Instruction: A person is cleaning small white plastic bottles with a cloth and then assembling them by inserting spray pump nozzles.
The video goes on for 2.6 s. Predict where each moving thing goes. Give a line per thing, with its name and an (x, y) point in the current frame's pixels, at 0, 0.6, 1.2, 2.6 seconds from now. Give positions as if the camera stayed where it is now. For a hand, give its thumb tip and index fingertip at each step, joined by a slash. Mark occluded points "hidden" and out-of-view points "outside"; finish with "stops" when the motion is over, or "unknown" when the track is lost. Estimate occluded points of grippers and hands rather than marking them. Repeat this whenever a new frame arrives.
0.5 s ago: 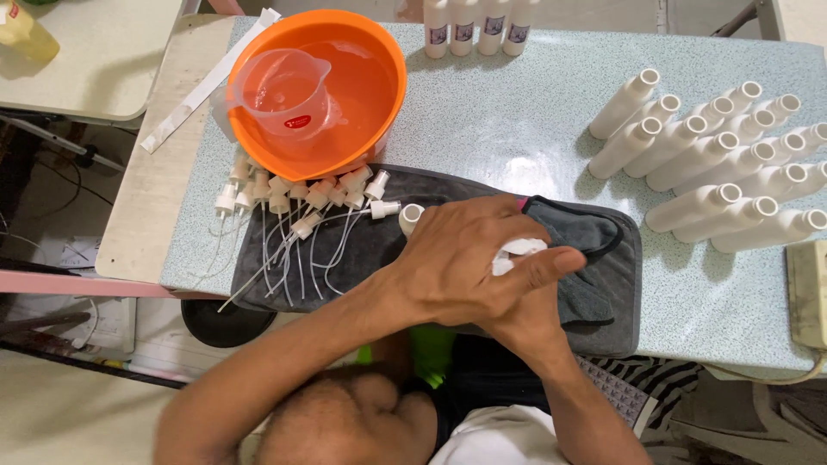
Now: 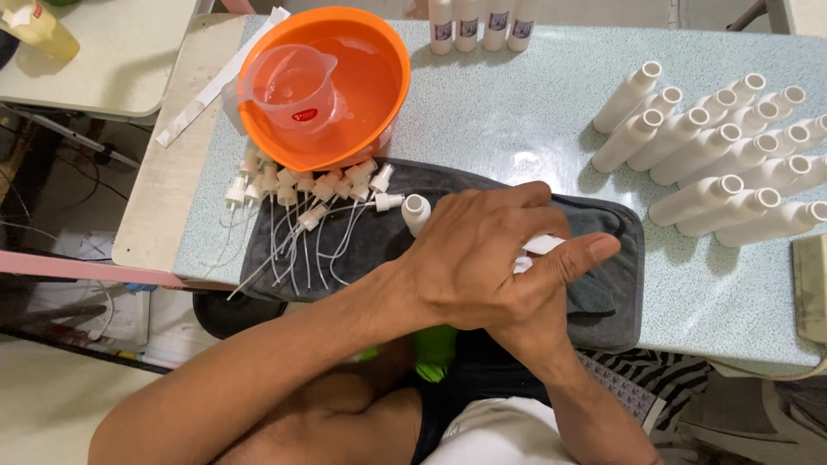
white wiping cloth: (538, 249) (465, 110) (526, 183) (419, 180)
white bottle with spray nozzle: hidden (546, 200) (551, 147) (488, 191)
left hand: (599, 249)/(552, 263) (464, 93)/(509, 92) (529, 177)/(526, 144) (418, 167)/(426, 148)
right hand: (463, 266)/(504, 268) (494, 228)/(526, 228) (574, 142)/(506, 118) (458, 183)/(494, 213)

